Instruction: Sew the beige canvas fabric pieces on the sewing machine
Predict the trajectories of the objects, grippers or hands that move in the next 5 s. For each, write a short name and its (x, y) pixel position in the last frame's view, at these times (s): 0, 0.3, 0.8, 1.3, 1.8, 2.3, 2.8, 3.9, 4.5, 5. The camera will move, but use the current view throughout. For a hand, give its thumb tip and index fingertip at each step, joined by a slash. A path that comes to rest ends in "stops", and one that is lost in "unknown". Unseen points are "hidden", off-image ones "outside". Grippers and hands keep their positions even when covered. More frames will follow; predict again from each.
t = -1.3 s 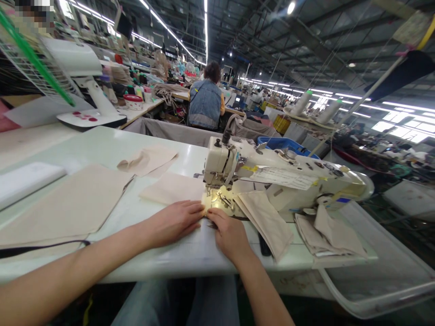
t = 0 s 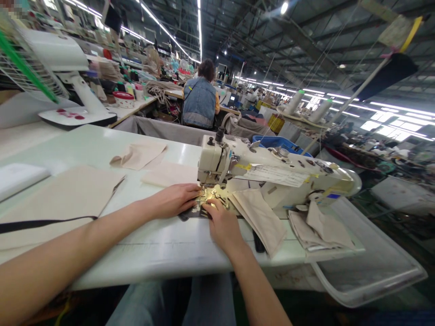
folded beige canvas piece: (171, 176) (172, 175) (172, 173) (172, 172) (172, 174) (161, 196) (152, 208) (152, 246) (165, 235) (151, 234)
small metal thread snips: hidden hidden hidden hidden hidden (217, 229) (218, 231) (221, 229) (185, 254) (203, 244)
left hand: (197, 202)/(203, 199) (198, 201)/(202, 198) (198, 200)/(202, 199) (199, 198)/(203, 197) (200, 198)/(203, 196) (185, 223)/(193, 215) (176, 235)/(182, 236) (147, 222)/(164, 217) (154, 234)/(148, 233) (193, 227)/(199, 216)
right hand: (213, 214)/(201, 206) (213, 216)/(202, 206) (214, 216)/(202, 206) (214, 218)/(202, 206) (214, 218)/(202, 206) (224, 233)/(212, 218) (224, 238)/(213, 224) (225, 232)/(215, 222) (186, 249)/(179, 241) (199, 240)/(193, 234)

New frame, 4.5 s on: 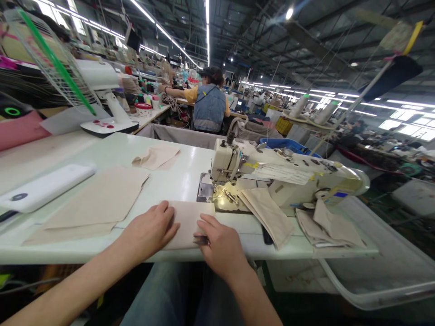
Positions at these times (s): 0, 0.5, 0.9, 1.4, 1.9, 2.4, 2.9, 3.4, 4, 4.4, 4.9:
folded beige canvas piece: (185, 224) (173, 222) (175, 203) (177, 199) (176, 200) (175, 199) (178, 199) (183, 199) (182, 198) (183, 196) (184, 192)
small metal thread snips: (202, 239) (216, 234) (213, 222) (213, 221) (213, 220) (212, 220) (213, 219) (217, 236) (217, 234) (217, 229) (218, 222)
left hand: (176, 222)/(170, 222) (207, 219)/(212, 210) (207, 206)/(213, 201) (209, 205)/(214, 199) (208, 205)/(214, 200) (208, 204)/(213, 199) (208, 205)/(214, 199) (201, 233)/(214, 224) (204, 228)/(215, 223) (205, 225)/(215, 221) (207, 217)/(215, 215)
right hand: (203, 236)/(197, 229) (213, 230)/(207, 224) (211, 219)/(208, 209) (212, 217)/(210, 208) (212, 219)/(209, 207) (213, 218)/(209, 208) (213, 217)/(209, 208) (225, 239)/(211, 220) (225, 238)/(211, 220) (225, 233)/(210, 217) (225, 224)/(211, 213)

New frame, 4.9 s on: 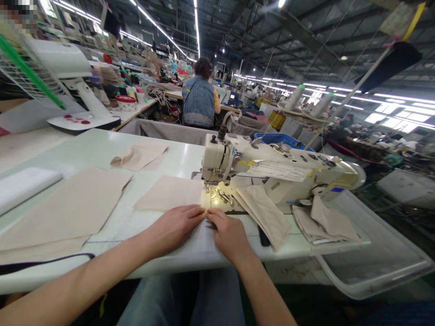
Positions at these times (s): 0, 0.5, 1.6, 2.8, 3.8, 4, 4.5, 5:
folded beige canvas piece: (172, 196) (173, 189) (176, 180) (176, 176) (176, 175) (175, 175) (173, 179) (182, 192)
left hand: (198, 222)/(208, 219) (199, 215)/(208, 213) (196, 204)/(206, 204) (195, 198)/(205, 197) (200, 197)/(205, 197) (200, 197)/(205, 198) (196, 193)/(202, 190) unknown
right hand: (219, 228)/(203, 216) (217, 218)/(204, 210) (215, 205)/(205, 200) (219, 217)/(209, 207) (221, 220)/(209, 208) (220, 220)/(209, 207) (221, 221)/(209, 208) (223, 222)/(210, 213)

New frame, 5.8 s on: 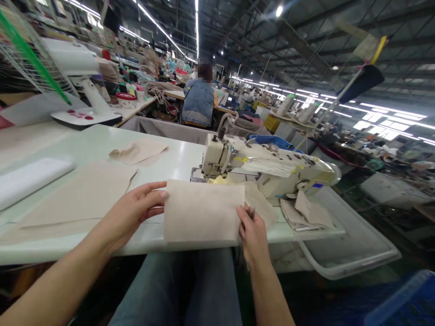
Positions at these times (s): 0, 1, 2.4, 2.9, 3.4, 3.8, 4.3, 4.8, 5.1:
folded beige canvas piece: (204, 212) (279, 197) (256, 204) stops
creased beige canvas piece: (139, 151) (139, 151) (139, 151) (138, 154) (164, 172) (143, 226) (171, 219) (190, 240) (194, 262)
small metal thread snips: (249, 212) (322, 211) hidden hidden (227, 237) (227, 231) (227, 223) (242, 221) (225, 225)
left hand: (174, 194)/(172, 187) (205, 213)/(204, 209) (220, 214)/(225, 209) (125, 155)/(118, 149) (142, 155)/(145, 161) (140, 195)/(137, 180) (163, 201)/(159, 184) (160, 220)/(169, 207) (190, 236)/(201, 214)
right hand: (237, 206)/(238, 212) (299, 201)/(296, 198) unknown

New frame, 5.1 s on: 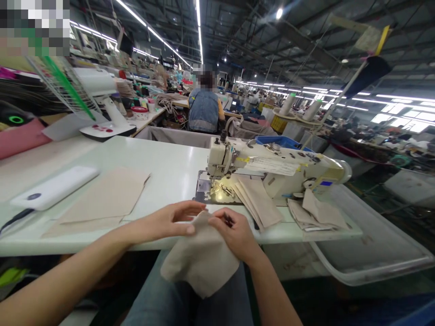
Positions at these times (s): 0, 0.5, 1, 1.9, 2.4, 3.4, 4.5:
creased beige canvas piece: (202, 256) (200, 235) (202, 239) (212, 240) (209, 249) (193, 218) (189, 220)
small metal thread snips: (228, 220) (244, 221) (245, 217) (247, 216) (243, 215) (242, 223) (240, 226)
left hand: (196, 229)/(206, 211) (199, 215)/(202, 214) (190, 211)/(196, 216) (189, 202)/(196, 217) (195, 211)/(200, 216) (177, 208)/(179, 204) (172, 211)/(178, 204)
right hand: (210, 217)/(210, 223) (223, 219)/(224, 221) (228, 211)/(226, 217) (230, 211)/(229, 218) (227, 211)/(228, 218) (223, 217)/(234, 207) (222, 219)/(228, 217)

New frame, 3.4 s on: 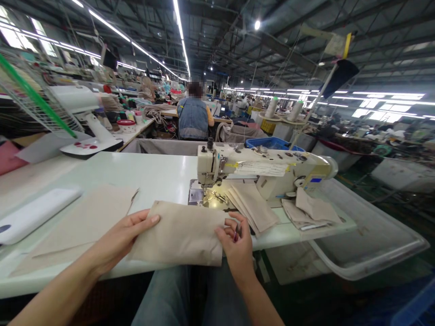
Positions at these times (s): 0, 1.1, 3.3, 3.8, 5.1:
small metal thread snips: (237, 232) (235, 236) (244, 229) (243, 227) (219, 211)
left hand: (166, 224)/(170, 220) (160, 228)/(168, 220) (156, 225)/(158, 230) (155, 228)/(157, 232) unknown
right hand: (217, 228)/(228, 216) (216, 230)/(222, 227) (224, 219)/(225, 226) (222, 220)/(224, 225) (210, 210)/(212, 220)

